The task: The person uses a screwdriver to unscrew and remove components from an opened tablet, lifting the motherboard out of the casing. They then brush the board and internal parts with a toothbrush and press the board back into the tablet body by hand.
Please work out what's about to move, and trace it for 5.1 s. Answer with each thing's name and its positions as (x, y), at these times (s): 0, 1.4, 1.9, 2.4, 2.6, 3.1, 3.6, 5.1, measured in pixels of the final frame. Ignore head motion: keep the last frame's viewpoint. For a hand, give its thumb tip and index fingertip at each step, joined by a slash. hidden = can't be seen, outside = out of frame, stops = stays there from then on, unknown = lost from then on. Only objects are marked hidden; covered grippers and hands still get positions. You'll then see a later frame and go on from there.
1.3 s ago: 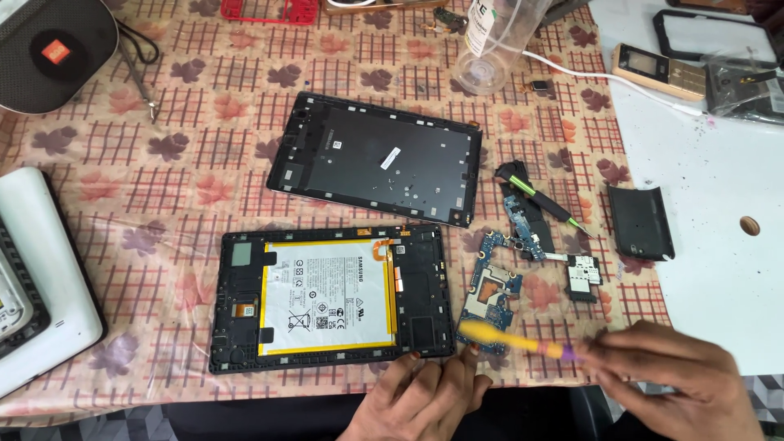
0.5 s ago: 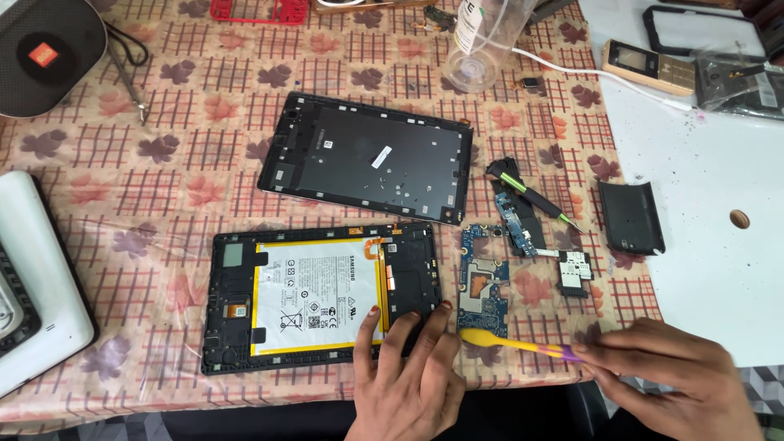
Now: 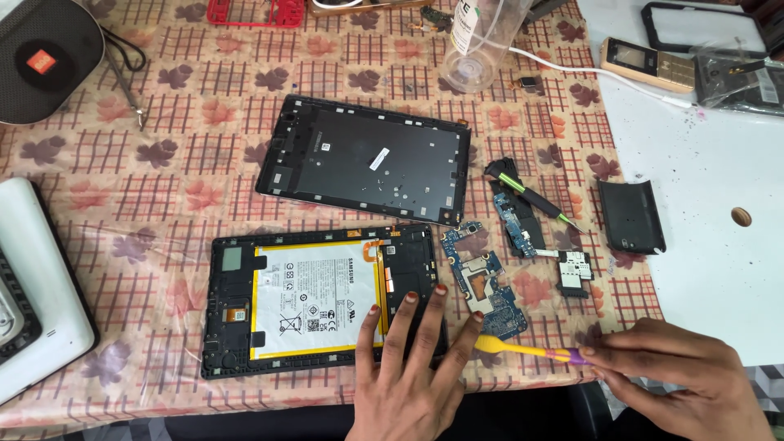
yellow and purple toothbrush: (571, 355) (576, 376) (570, 374) (581, 372) (582, 377) (568, 372) (590, 372) (577, 367)
left hand: (464, 372)/(473, 320) (489, 397)/(476, 346) (503, 408)/(478, 349) (504, 417)/(485, 356) (506, 418)/(484, 354) (503, 419)/(454, 368) (504, 417)/(455, 363) (500, 408)/(486, 338)
right hand: (612, 378)/(603, 362) (596, 405)/(599, 382) (602, 400)/(599, 380) (605, 396)/(606, 384) (608, 399)/(606, 381) (604, 400)/(602, 387) (609, 398)/(611, 385) (602, 394)/(596, 369)

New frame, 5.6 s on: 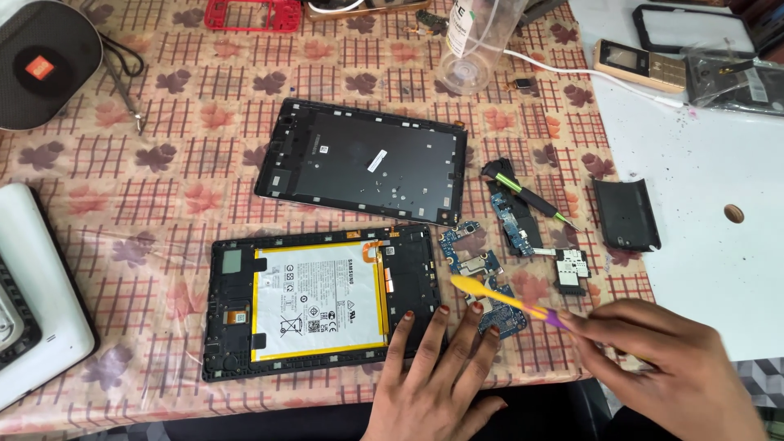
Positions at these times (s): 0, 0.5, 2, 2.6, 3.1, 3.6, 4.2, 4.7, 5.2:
yellow and purple toothbrush: (549, 316) (538, 292) (590, 367) (595, 346) (574, 370) (549, 355) (566, 356) (583, 363) (594, 366)
blue tablet motherboard: (480, 278) (480, 279) (484, 293) stops
left hand: (502, 406)/(487, 334) (502, 401)/(486, 333) (494, 390)/(468, 337) (496, 389)/(470, 336) (473, 392)/(467, 360) (476, 394)/(469, 357) (476, 383)/(465, 358) (480, 389)/(471, 359) (477, 385)/(466, 362)
right hand: (581, 350)/(575, 324) (569, 328)/(562, 307) (627, 391)/(618, 371) (632, 373)/(623, 352) (614, 394)/(607, 378) (590, 384)/(582, 360) (604, 379)/(596, 358) (622, 383)/(611, 366) (631, 389)/(618, 369)

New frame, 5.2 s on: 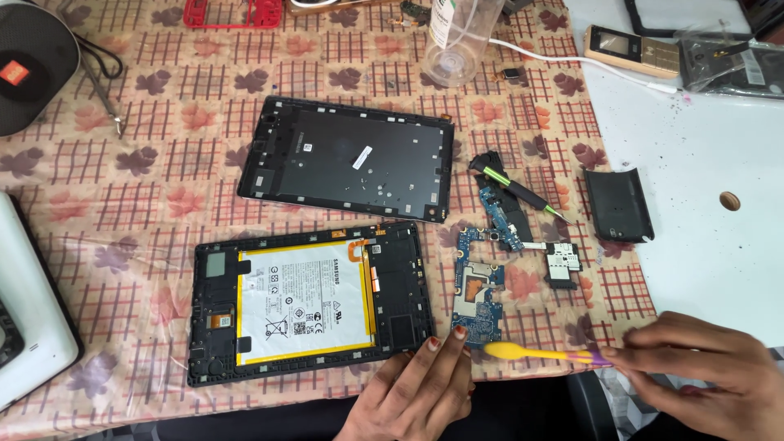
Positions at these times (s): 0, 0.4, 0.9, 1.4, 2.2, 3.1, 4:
yellow and purple toothbrush: (588, 358) (539, 333) (548, 324) (575, 342) (572, 335) (553, 279) (553, 258)
left hand: (468, 380)/(457, 357) (465, 382)/(458, 354) (467, 383)/(461, 356) (463, 381)/(459, 354) (473, 384)/(468, 347) stops
right hand: (625, 380)/(612, 360) (572, 359)/(568, 336) (584, 355)/(575, 329) (610, 373)/(600, 351) (604, 357)/(595, 334) (582, 303)/(581, 283) (586, 282)/(584, 268)

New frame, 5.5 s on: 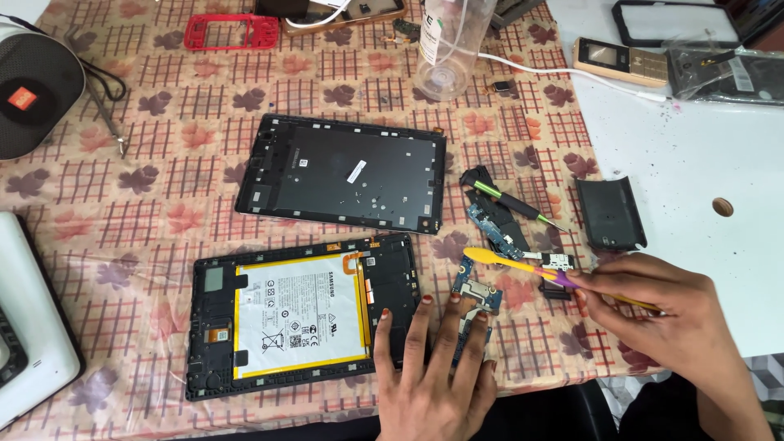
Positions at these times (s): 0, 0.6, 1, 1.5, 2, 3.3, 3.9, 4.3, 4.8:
yellow and purple toothbrush: (559, 278) (586, 292) (668, 336) (614, 336) (564, 302) (600, 333) (592, 358) (567, 393) (555, 389)
blue tablet motherboard: (475, 301) (490, 311) (489, 332) (486, 309) (486, 311) (492, 318) (489, 318) stops
left hand: (483, 363)/(479, 322) (494, 382)/(473, 323) (476, 362)/(469, 322) (450, 341)/(458, 299) (483, 356)/(473, 319) (488, 386)/(475, 318) (492, 396)/(465, 310) (495, 395)/(459, 303) (495, 394)/(439, 307)
right hand: (594, 304)/(590, 281) (620, 321)/(614, 292) (689, 360)/(687, 334) (637, 360)/(638, 339) (600, 339)/(600, 314) (634, 366)/(631, 344) (621, 386)/(629, 388) (591, 402)/(603, 396) (584, 409)/(586, 384)

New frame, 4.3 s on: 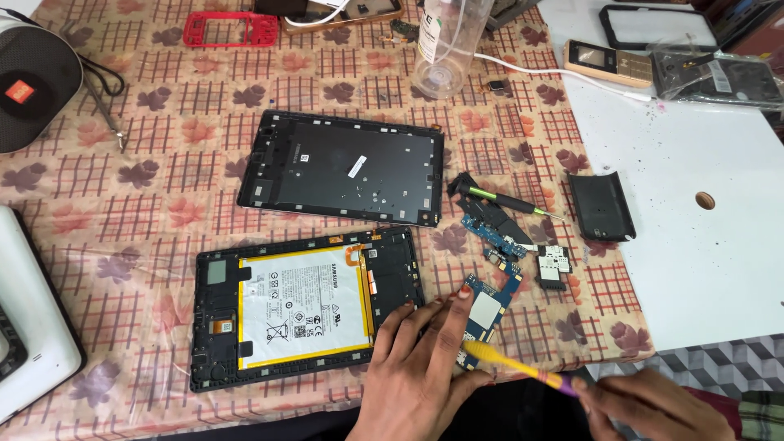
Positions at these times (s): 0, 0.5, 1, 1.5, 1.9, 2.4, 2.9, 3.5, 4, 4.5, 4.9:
yellow and purple toothbrush: (560, 382) (548, 378) (551, 376) (541, 354) (535, 358) (550, 327) (582, 325) (597, 342) (577, 300) (592, 311) (625, 354)
left hand: (492, 384)/(457, 294) (492, 383)/(437, 298) (484, 372)/(433, 299) (484, 370)/(427, 297) (480, 368)/(425, 300) (477, 363)/(433, 294) (475, 364)/(435, 298) (474, 361)/(438, 300) (469, 362)/(448, 304) (465, 359)/(453, 328) (469, 355)/(454, 328)
right hand: (583, 391)/(594, 384) (576, 397)/(578, 372) (576, 398)/(575, 370) (574, 377)/(575, 365) (567, 382)/(569, 370) (579, 356)/(575, 328) (606, 352)/(608, 333) (606, 375)/(610, 373) (610, 332)/(612, 310) (617, 346)/(617, 322) (651, 395)/(651, 362)

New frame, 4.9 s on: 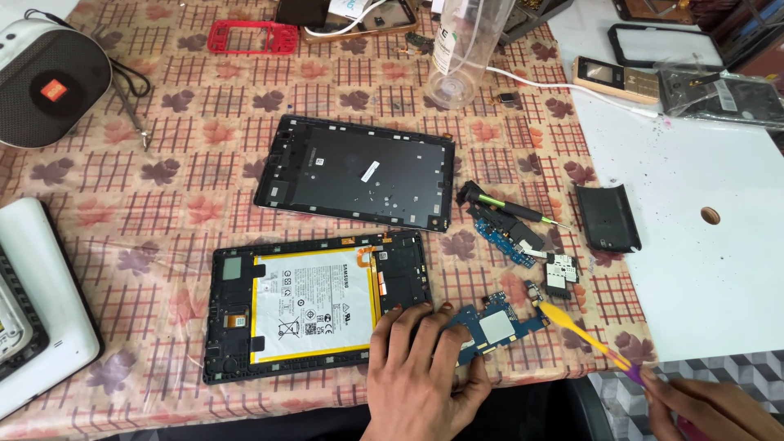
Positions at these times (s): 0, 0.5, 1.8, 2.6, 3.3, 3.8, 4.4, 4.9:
yellow and purple toothbrush: (628, 367) (631, 239) (573, 224) stops
blue tablet motherboard: (499, 326) (492, 316) (429, 285) (417, 290) stops
left hand: (473, 361)/(459, 333) (472, 357)/(455, 328) (391, 276)/(392, 241) (365, 287)/(373, 242) (369, 287)/(373, 243) (372, 283)/(371, 242) (368, 290)/(374, 242) (370, 290)/(376, 246)
right hand: (655, 410)/(655, 376) (652, 272)/(654, 240) (450, 299)/(441, 298) (452, 296)/(431, 300) (458, 296)/(426, 302) (446, 294)/(426, 294) (439, 299)/(428, 293) (441, 361)/(422, 269)

